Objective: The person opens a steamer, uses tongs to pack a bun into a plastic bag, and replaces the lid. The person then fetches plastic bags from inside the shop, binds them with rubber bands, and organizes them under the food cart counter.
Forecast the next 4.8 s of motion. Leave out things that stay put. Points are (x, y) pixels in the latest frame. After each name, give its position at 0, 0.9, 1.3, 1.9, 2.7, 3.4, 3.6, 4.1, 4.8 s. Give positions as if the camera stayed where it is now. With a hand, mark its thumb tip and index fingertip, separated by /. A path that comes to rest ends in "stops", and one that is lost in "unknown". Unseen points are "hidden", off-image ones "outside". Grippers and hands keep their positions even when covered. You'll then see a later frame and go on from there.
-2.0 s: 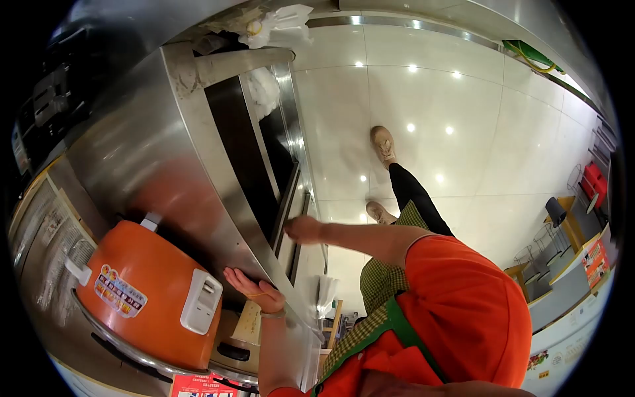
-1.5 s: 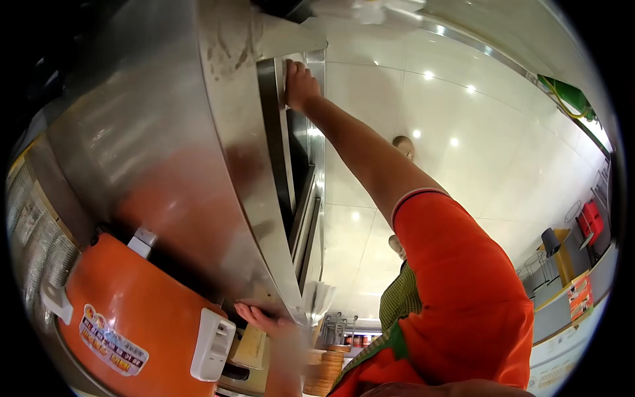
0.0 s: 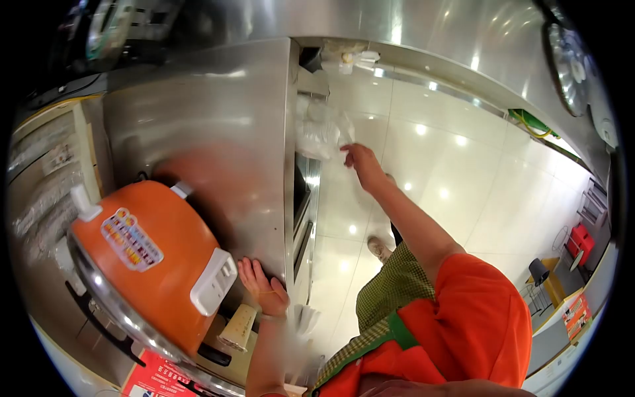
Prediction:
bundle of white plastic bags: hidden hidden hidden hidden hidden (118, 23) (91, 4) hidden hidden
left hand: (273, 278)/(254, 261) (271, 291)/(251, 277) (270, 303)/(252, 287) (216, 170)/(163, 83) (278, 16)/outside (96, 11)/outside unknown

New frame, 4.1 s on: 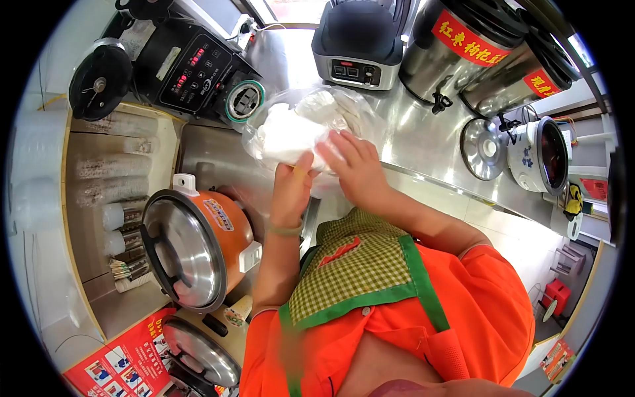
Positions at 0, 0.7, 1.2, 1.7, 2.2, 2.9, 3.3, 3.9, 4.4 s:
large clear bag of bag bundles: (322, 117) (322, 117) (315, 134) stops
bundle of white plastic bags: (296, 137) (344, 138) (409, 132) (401, 136) (400, 133) (342, 135) (346, 134) (336, 137) hidden
bundle of white plastic bags: hidden hidden hidden (308, 138) (293, 145) (293, 130) (317, 142) (250, 145) (274, 180)
left hand: (305, 152)/(308, 138) (307, 154)/(310, 139) (335, 183)/(336, 169) (324, 160)/(322, 145) (270, 142)/(268, 133) (301, 144)/(298, 143) (326, 156)/(324, 151) (244, 159)/(238, 154) (255, 200)/(252, 180)
right hand: (344, 170)/(324, 147) (364, 172)/(359, 155) (418, 162)/(411, 145) (413, 167)/(401, 147) (415, 165)/(399, 145) (347, 143)/(337, 141) (354, 142)/(342, 142) (336, 147)/(327, 143) (333, 179)/(319, 167)

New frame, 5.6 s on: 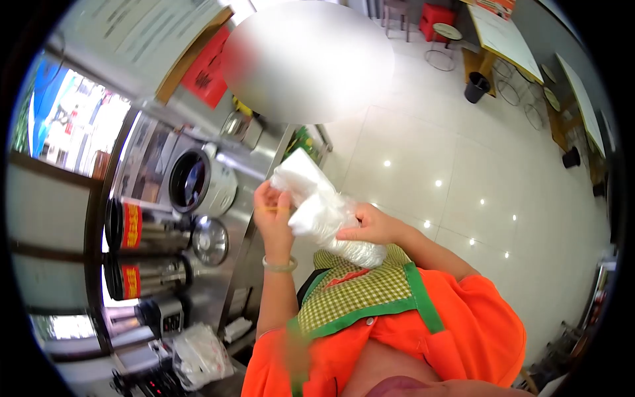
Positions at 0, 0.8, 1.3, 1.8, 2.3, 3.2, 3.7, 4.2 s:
bundle of white plastic bags: (339, 230) (383, 45) outside outside outside outside (198, 19) (163, 52)
bundle of white plastic bags: (301, 177) (384, 37) outside outside outside (223, 2) (194, 41) (160, 83)
left hand: (286, 195)/(284, 188) (380, 40)/(383, 39) outside outside outside outside (194, 36)/(192, 40) (160, 78)/(159, 82)
right hand: (340, 234)/(331, 224) (393, 48)/(390, 51) outside outside outside outside (199, 15)/(200, 21) (165, 46)/(165, 54)

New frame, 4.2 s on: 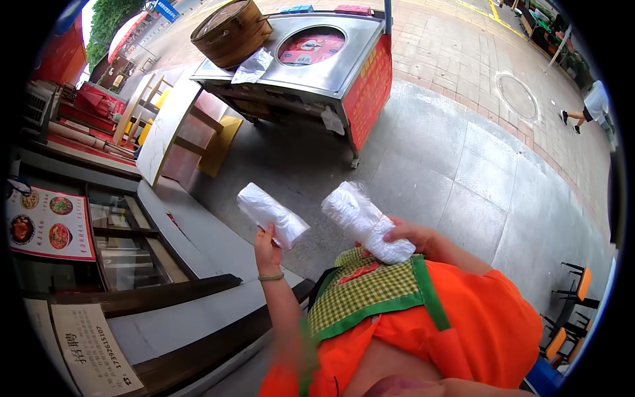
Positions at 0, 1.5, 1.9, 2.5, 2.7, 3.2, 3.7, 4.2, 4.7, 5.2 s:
bundle of white plastic bags: (367, 222) (206, 64) (209, 59) (180, 72) (168, 77) (171, 72) (177, 75) (179, 74) (183, 80) (187, 87)
bundle of white plastic bags: (272, 214) (232, 68) stops
left hand: (271, 225)/(270, 215) (224, 69)/(228, 68) (213, 65)/(214, 64) (177, 77)/(179, 78) (167, 74)/(173, 67) (173, 77)/(184, 78) (181, 81)/(186, 77) (182, 83)/(186, 75) (183, 79)/(184, 79) (192, 90)/(193, 89)
right hand: (389, 241)/(362, 228) (213, 81)/(219, 77) (212, 71)/(220, 65) (191, 84)/(193, 83) (179, 90)/(180, 89) (176, 86)/(180, 83) (182, 81)/(189, 81) (189, 80)/(191, 81) (195, 91)/(200, 91) (195, 94)/(197, 92)

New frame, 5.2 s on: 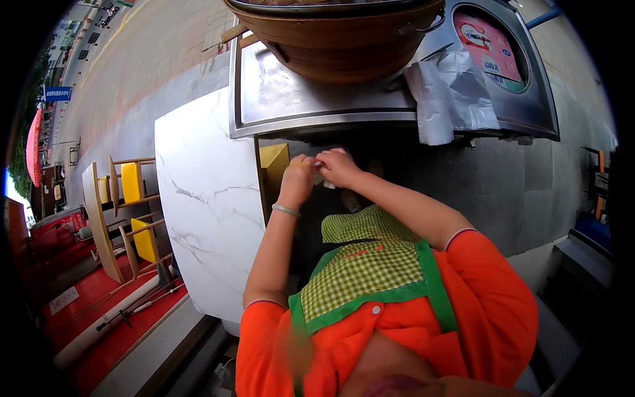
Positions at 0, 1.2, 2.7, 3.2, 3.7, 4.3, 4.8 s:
bundle of white plastic bags: (325, 171) (299, 143) (336, 131) stops
bundle of white plastic bags: (430, 102) (430, 102) (427, 96) (428, 100) (425, 106) (405, 104) (406, 108)
loose flat plastic bag: (468, 91) (468, 91) (464, 99) (479, 106) stops
left hand: (314, 166)/(315, 162) (293, 135)/(293, 135) (439, 117)/(443, 108) (414, 97)/(410, 83) (438, 125)/(440, 110) (416, 141)/(406, 107) (388, 115)/(384, 108)
right hand: (320, 169)/(318, 162) (300, 134)/(304, 127) (469, 64)/(474, 65) (497, 80)/(506, 70) (442, 101)/(427, 104) (425, 113)/(415, 107) (417, 108)/(411, 105)

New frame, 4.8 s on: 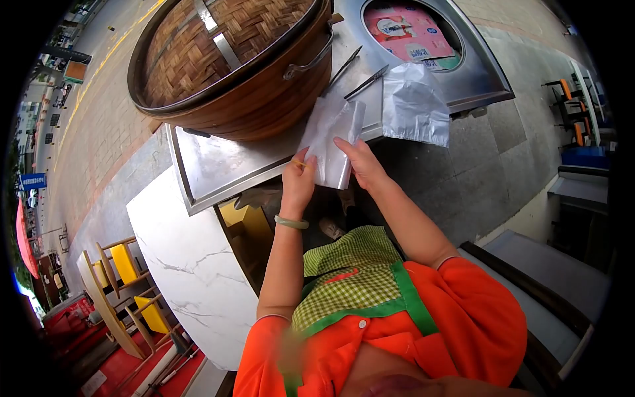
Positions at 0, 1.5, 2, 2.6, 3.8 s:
bundle of white plastic bags: (331, 141) (252, 206) (250, 200) (254, 198) (267, 197)
left hand: (313, 157)/(309, 149) (254, 210)/(252, 210) (242, 196)/(242, 193) (243, 199)/(242, 199) (310, 206)/(295, 198)
right hand: (339, 139)/(336, 135) (258, 210)/(261, 206) (248, 193)/(251, 187) (266, 197)/(258, 188) (442, 228)/(441, 228)

